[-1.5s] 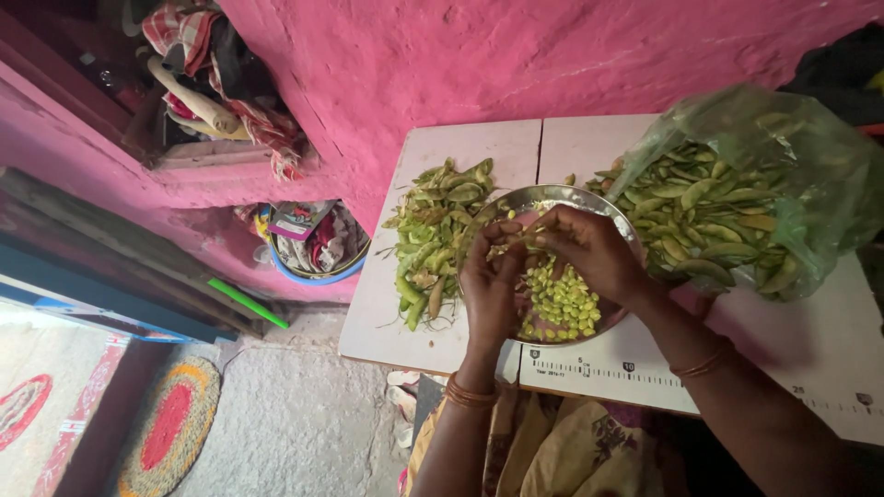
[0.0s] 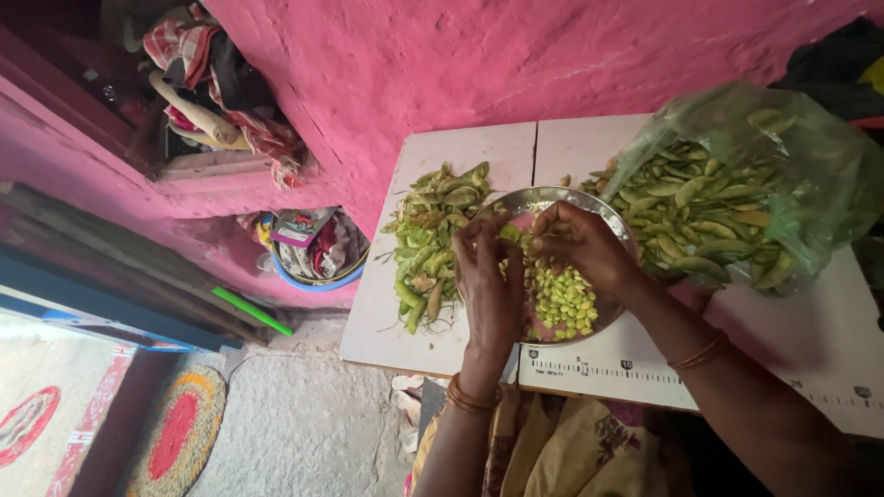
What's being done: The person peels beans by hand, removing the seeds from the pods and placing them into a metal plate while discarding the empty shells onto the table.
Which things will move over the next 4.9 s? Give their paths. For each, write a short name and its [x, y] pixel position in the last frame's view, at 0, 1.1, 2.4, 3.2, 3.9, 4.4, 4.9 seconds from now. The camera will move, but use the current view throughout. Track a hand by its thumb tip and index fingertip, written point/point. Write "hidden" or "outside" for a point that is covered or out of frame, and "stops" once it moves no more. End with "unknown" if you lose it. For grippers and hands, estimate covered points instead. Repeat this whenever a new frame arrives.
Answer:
green bean pod: [517, 236] [424, 294] hidden hidden hidden hidden hidden
flat green bean pod: hidden hidden [515, 322] [511, 296] [564, 214] [521, 251] [520, 254]
left hand: [511, 249]/[506, 216] [435, 295]/[420, 265] [501, 328]/[505, 313] [479, 281]/[484, 273] [458, 272]/[466, 263] [401, 283]/[399, 268] [495, 275]/[502, 258]
right hand: [539, 241]/[540, 236] [713, 281]/[704, 258] [535, 313]/[527, 308] [500, 281]/[488, 275] [565, 188]/[556, 193] [528, 232]/[526, 234] [509, 239]/[499, 236]

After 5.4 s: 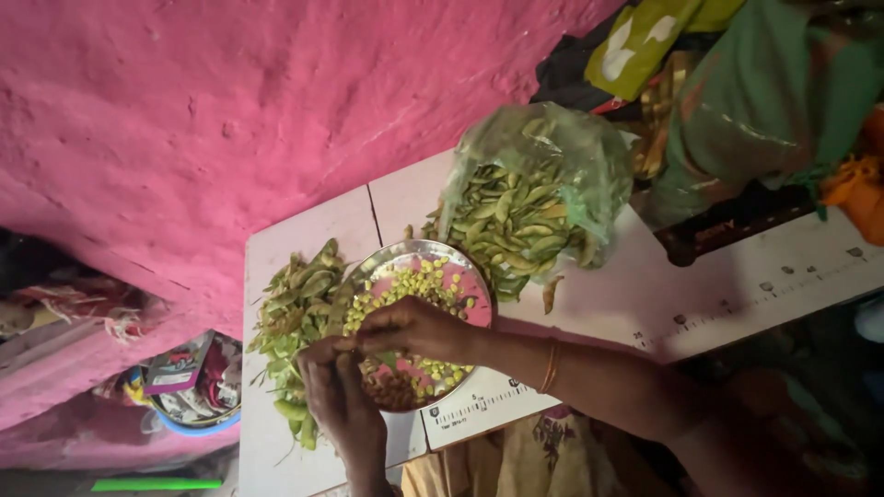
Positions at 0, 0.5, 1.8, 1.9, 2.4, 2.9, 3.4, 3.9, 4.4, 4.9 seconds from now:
flat green bean pod: [376, 353] [400, 290] [375, 350] [372, 349] [365, 337] [363, 328] [346, 337] [351, 342] [382, 355] [378, 364]
left hand: [345, 355]/[351, 345] [284, 409]/[276, 383] [343, 374]/[337, 352] [343, 370]/[338, 347] [332, 365]/[332, 352] [344, 360]/[323, 343] [335, 360]/[316, 335] [357, 358]/[331, 335] [355, 358]/[346, 332] [345, 359]/[341, 333]
right hand: [364, 349]/[357, 345] [391, 285]/[376, 279] [380, 343]/[366, 345] [378, 349]/[368, 350] [379, 319]/[373, 316] [380, 310]/[366, 314] [375, 343]/[371, 336] [358, 354]/[339, 343] [365, 327]/[356, 322] [366, 357]/[355, 345]

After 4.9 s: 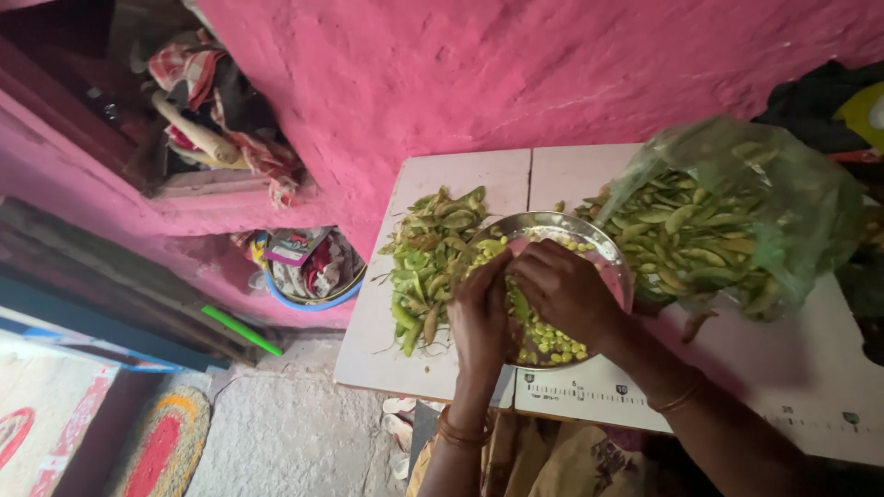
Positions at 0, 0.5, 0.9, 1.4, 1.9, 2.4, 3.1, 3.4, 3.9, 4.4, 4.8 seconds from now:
translucent green plastic bag: [746, 196] [746, 196] [756, 196] [760, 189] [766, 190] [758, 185] [763, 189] [747, 200] stops
flat green bean pod: [515, 294] [446, 256] [427, 250] [427, 250] [427, 250] [427, 250] [427, 250] [427, 250] [427, 250] hidden hidden
small pale green bean pod: hidden hidden hidden hidden hidden hidden hidden [794, 168] [705, 192] [530, 311] [515, 330]
left hand: [496, 274]/[503, 250] [443, 265]/[440, 247] [464, 268]/[460, 257] [465, 272]/[460, 262] [467, 276]/[462, 268] [470, 278]/[467, 270] [470, 280]/[471, 271] [467, 280]/[466, 272] [468, 281]/[470, 273] [525, 320]/[525, 299] [513, 347]/[514, 333]
right hand: [517, 281]/[513, 266] [672, 235]/[668, 220] [781, 237]/[771, 226] [718, 207]/[708, 191] [781, 207]/[767, 181] [813, 172]/[812, 165] [772, 208]/[767, 189] [815, 165]/[811, 157] [718, 191]/[722, 177] [547, 313]/[540, 300] [545, 346]/[532, 330]

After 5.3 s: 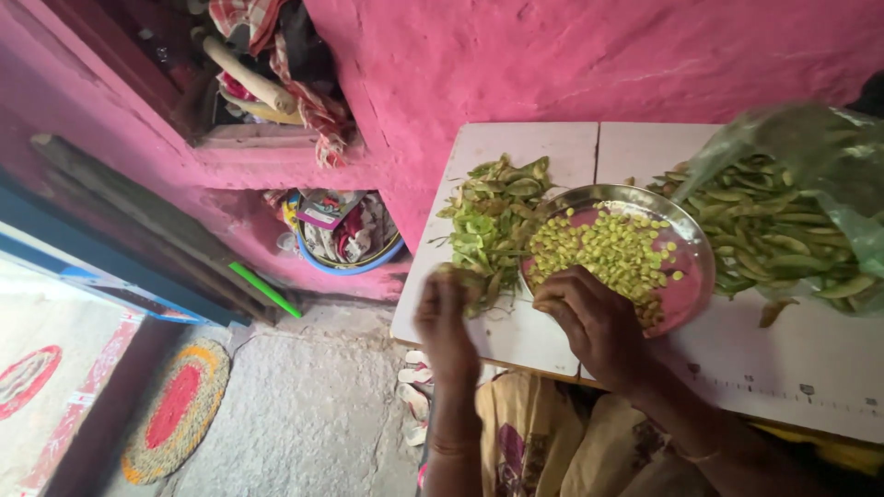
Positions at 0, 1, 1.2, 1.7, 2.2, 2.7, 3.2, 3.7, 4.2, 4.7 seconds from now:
small pale green bean pod: [547, 300] [614, 241] [624, 240] [625, 240] [618, 242] [619, 235] [615, 236] [641, 222] [640, 232] [617, 220]
left hand: [450, 276]/[461, 272] [603, 246]/[610, 228] [605, 245]/[612, 222] [609, 252]/[624, 231] [626, 253]/[618, 238] [605, 249]/[605, 235] [625, 244]/[620, 226] [534, 197]/[532, 190] [536, 180]/[522, 149] [618, 228]/[603, 241]
right hand: [543, 304]/[546, 295] [620, 253]/[620, 246] [622, 248]/[620, 253] [630, 240]/[626, 245] [624, 243]/[622, 245] [635, 233]/[632, 234] [630, 239]/[624, 239] [646, 238]/[628, 208] [638, 241]/[629, 232] [634, 240]/[633, 222]

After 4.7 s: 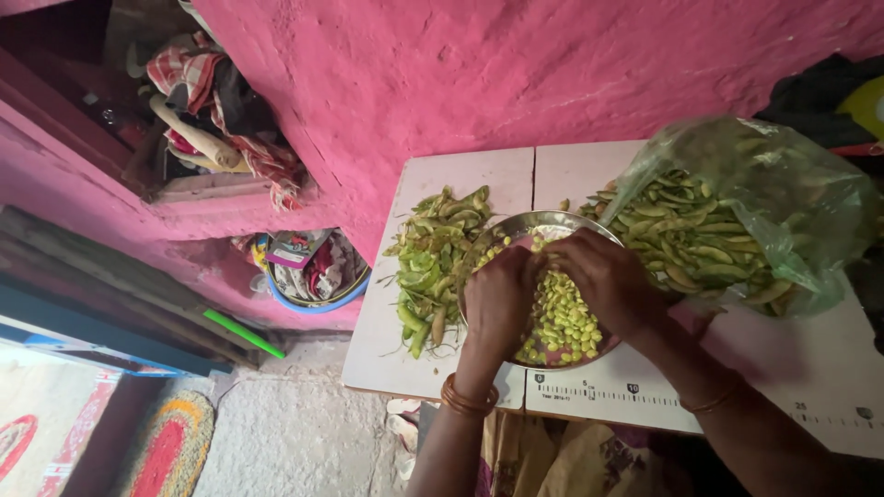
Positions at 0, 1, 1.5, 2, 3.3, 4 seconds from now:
small pale green bean pod: [539, 248] [552, 267] [568, 247] [554, 255] [558, 259] hidden
left hand: [541, 255]/[532, 268] [541, 279]/[540, 277] [441, 228]/[435, 199] [544, 263]/[547, 254] [555, 265]/[559, 255] [519, 284]/[523, 279]
right hand: [556, 267]/[551, 250] [569, 253]/[555, 265] [574, 241]/[566, 257] [567, 249]/[557, 264] [569, 246]/[572, 250] [512, 199]/[512, 172]

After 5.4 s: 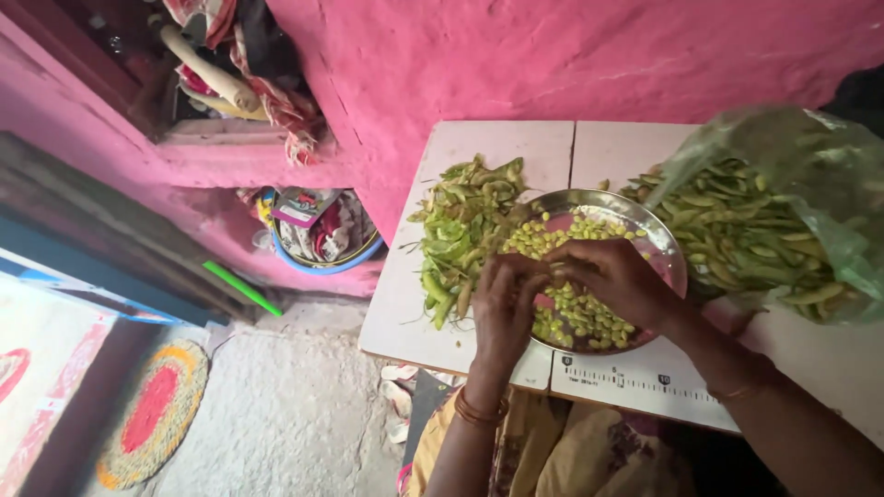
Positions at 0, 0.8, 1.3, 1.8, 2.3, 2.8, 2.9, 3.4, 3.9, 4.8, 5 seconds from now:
yellowish green bean pod: [550, 266] [612, 209] [561, 248] [562, 251] [570, 237] [575, 235] [573, 236] [564, 238] [557, 240] [485, 246] [446, 252]
left hand: [541, 276]/[535, 270] [483, 266]/[488, 259] [552, 252]/[554, 240] [556, 250]/[559, 241] [562, 250]/[568, 236] [544, 239]/[547, 237] [540, 242]/[542, 236] [560, 247]/[555, 224] [548, 251]/[552, 219] [461, 257]/[457, 226] [430, 276]/[419, 243]
right hand: [559, 273]/[546, 260] [617, 211]/[601, 208] [571, 255]/[561, 246] [565, 257]/[561, 247] [579, 239]/[565, 243] [591, 227]/[580, 228] [591, 228]/[583, 226] [584, 231]/[574, 226] [572, 239]/[568, 234] [574, 267]/[565, 259] [570, 278]/[561, 273]

